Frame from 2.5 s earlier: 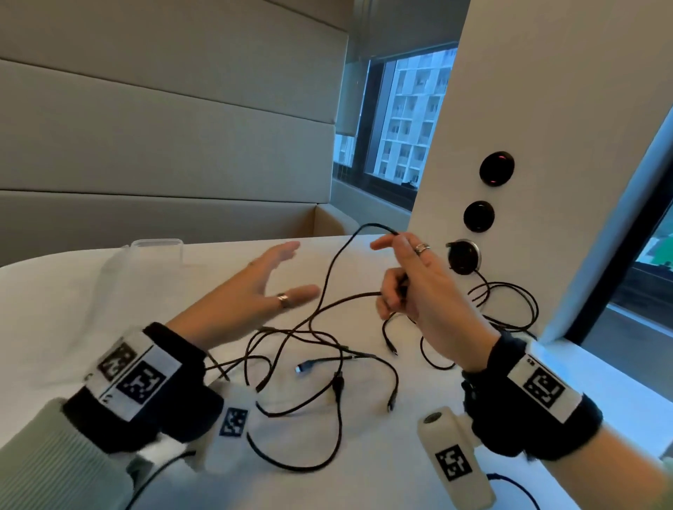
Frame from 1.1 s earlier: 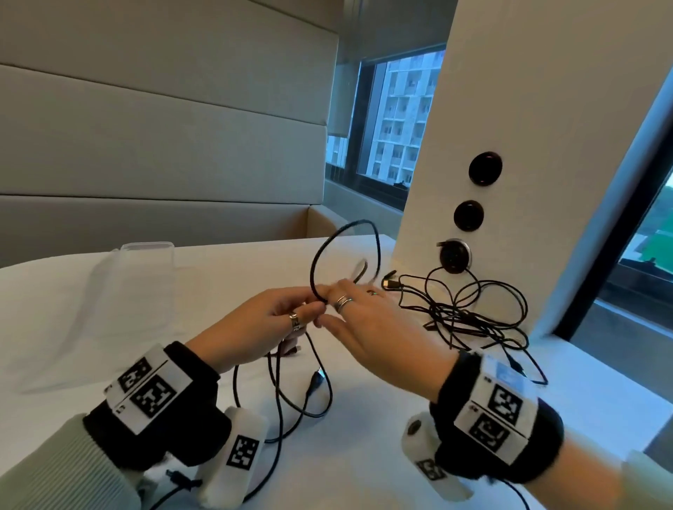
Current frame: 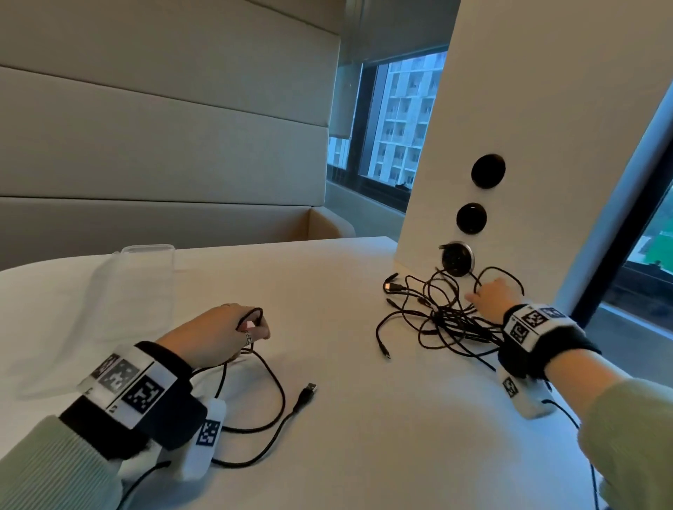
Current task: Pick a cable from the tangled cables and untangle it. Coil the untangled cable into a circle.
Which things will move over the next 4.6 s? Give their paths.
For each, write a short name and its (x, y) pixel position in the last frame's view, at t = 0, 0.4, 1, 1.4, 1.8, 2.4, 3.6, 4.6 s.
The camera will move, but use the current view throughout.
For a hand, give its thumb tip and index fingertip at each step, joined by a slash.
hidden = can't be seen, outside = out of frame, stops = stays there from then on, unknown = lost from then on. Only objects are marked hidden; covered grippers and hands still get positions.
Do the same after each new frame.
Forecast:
black USB cable: (258, 384) (263, 375) (405, 321) (390, 356) (375, 332) (351, 299) (332, 273) (316, 278)
left hand: (269, 323)/(269, 334) (277, 300)/(292, 307) (251, 270)/(229, 298) (308, 294)/(298, 258) (286, 264)/(261, 293) (171, 207)/(169, 233) (266, 259)/(241, 263) (210, 230)/(206, 228)
right hand: (475, 290)/(480, 282) (371, 312)/(390, 315) (452, 247)/(445, 272) (389, 284)/(387, 312) (378, 315)/(400, 341) (439, 333)/(438, 331) (476, 246)/(482, 228) (634, 234)/(659, 231)

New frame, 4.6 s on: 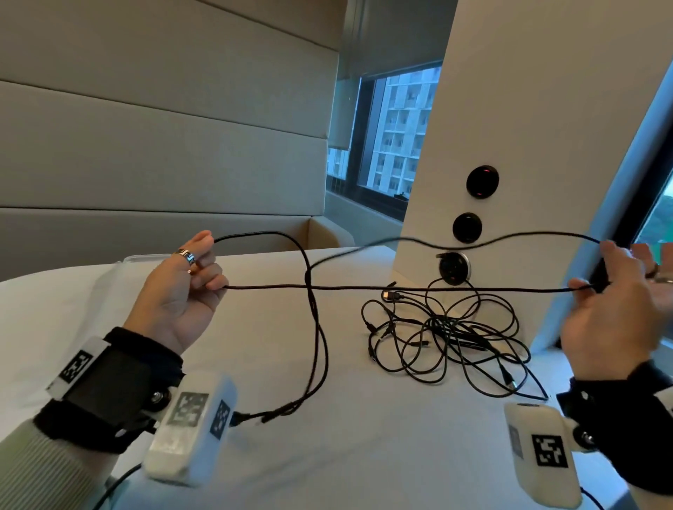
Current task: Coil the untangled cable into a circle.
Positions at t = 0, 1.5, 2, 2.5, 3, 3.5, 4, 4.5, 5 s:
black USB cable: (313, 286) (320, 326) (327, 333) (294, 329) (322, 332) (277, 316) (301, 290) (311, 315) (284, 293)
left hand: (211, 241)/(207, 238) (325, 351)/(330, 353) (289, 293)/(298, 317) (263, 254)/(297, 257) (326, 313)/(334, 347) (274, 258)/(290, 257) (305, 273)/(326, 263) (318, 288)/(335, 330) (286, 279)/(291, 287)
right hand: (620, 243)/(645, 240) (358, 264)/(340, 277) (333, 300)/(329, 275) (290, 347)/(276, 372) (327, 291)/(329, 301) (282, 342)/(269, 361) (294, 335)/(278, 356) (342, 282)/(324, 279) (318, 301)/(312, 314)

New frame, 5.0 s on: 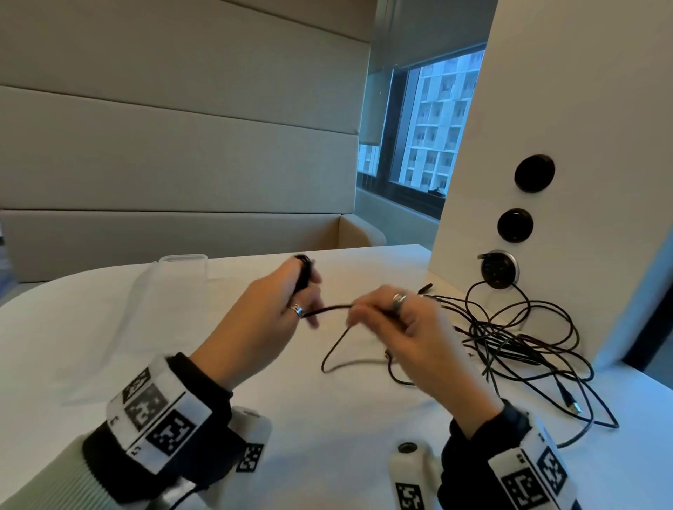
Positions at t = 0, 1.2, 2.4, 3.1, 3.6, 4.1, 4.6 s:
black USB cable: (313, 300) (341, 307) (227, 255) (318, 297) (308, 280) (301, 263) (318, 309)
left hand: (316, 284)/(321, 293) (358, 311)/(373, 314) (234, 251)/(204, 281) (321, 280)/(346, 286) (321, 276)/(335, 286) (314, 259)/(333, 251) (337, 287)/(340, 318)
right hand: (350, 310)/(344, 324) (367, 292)/(352, 293) (519, 318)/(517, 266) (369, 281)/(357, 305) (325, 316)/(322, 327) (331, 290)/(326, 301) (343, 262)/(338, 264)

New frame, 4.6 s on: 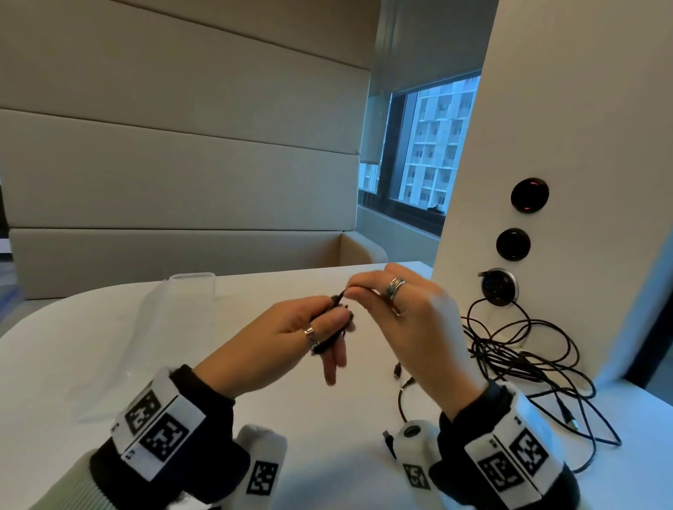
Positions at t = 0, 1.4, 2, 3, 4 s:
black USB cable: (329, 328) (334, 341) (334, 328) (334, 327) (310, 312)
left hand: (347, 308)/(349, 336) (345, 330)/(348, 341) (334, 306)/(348, 319) (329, 307)/(350, 298) (305, 286)/(316, 287)
right hand: (353, 284)/(347, 285) (334, 293)/(340, 314) (358, 301)/(354, 314) (340, 307)/(323, 302) (339, 303)/(340, 306)

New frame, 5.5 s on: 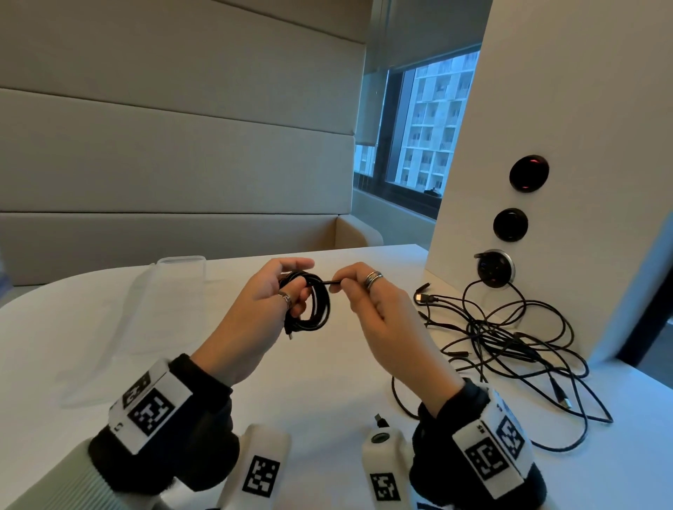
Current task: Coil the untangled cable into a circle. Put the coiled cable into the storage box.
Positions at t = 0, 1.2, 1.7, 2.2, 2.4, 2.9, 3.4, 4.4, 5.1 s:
black USB cable: (306, 302) (320, 309) (322, 317) (321, 308) (328, 317) (319, 317) (311, 301) (309, 305) (359, 307)
clear plastic storage box: (163, 309) (163, 309) (163, 309) (163, 309) (163, 309) (163, 309) (163, 309) (163, 309) (275, 309)
left hand: (296, 276)/(315, 263) (313, 281)/(335, 270) (321, 293)/(346, 286) (320, 299)/(338, 274) (323, 299)/(340, 292) (319, 296)/(332, 299) (299, 272)/(318, 267) (273, 249)/(297, 271) (241, 330)/(260, 316)
right hand: (345, 277)/(330, 288) (343, 287)/(328, 286) (334, 295)/(333, 294) (302, 331)/(308, 307) (308, 333)/(305, 321) (311, 308)/(316, 306) (318, 306)/(312, 296) (330, 302)/(315, 308) (372, 296)/(361, 306)

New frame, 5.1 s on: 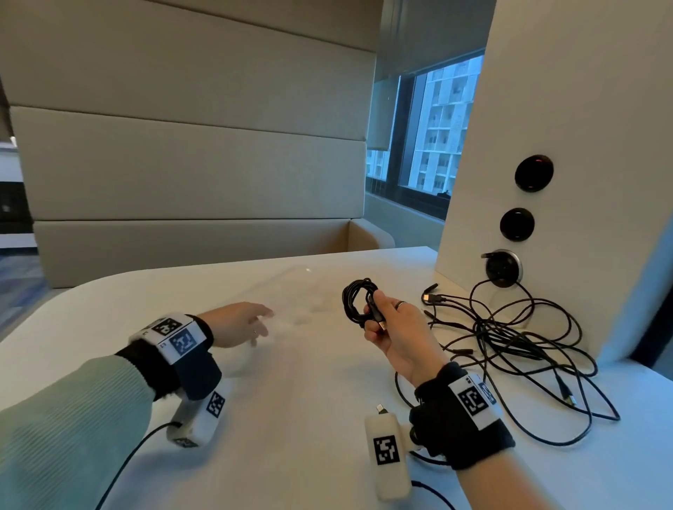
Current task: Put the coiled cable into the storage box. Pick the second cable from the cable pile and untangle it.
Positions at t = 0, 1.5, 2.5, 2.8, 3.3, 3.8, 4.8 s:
black USB cable: (362, 303) (254, 341) (262, 348) (263, 347) (261, 346) (262, 335) (262, 335)
clear plastic storage box: (284, 305) (316, 322) stops
black cable: hidden hidden hidden hidden hidden (439, 433) (440, 389)
left hand: (253, 325)/(271, 313) (266, 364)/(264, 305) (269, 363)/(265, 305) (270, 365)/(266, 308) (267, 363)/(264, 314) (267, 358)/(263, 311) (424, 347)/(427, 363)
right hand: (374, 293)/(364, 302) (258, 329)/(265, 312) (266, 358)/(280, 346) (271, 344)/(277, 340) (270, 348)/(271, 346) (301, 284)/(298, 281) (428, 337)/(420, 346)

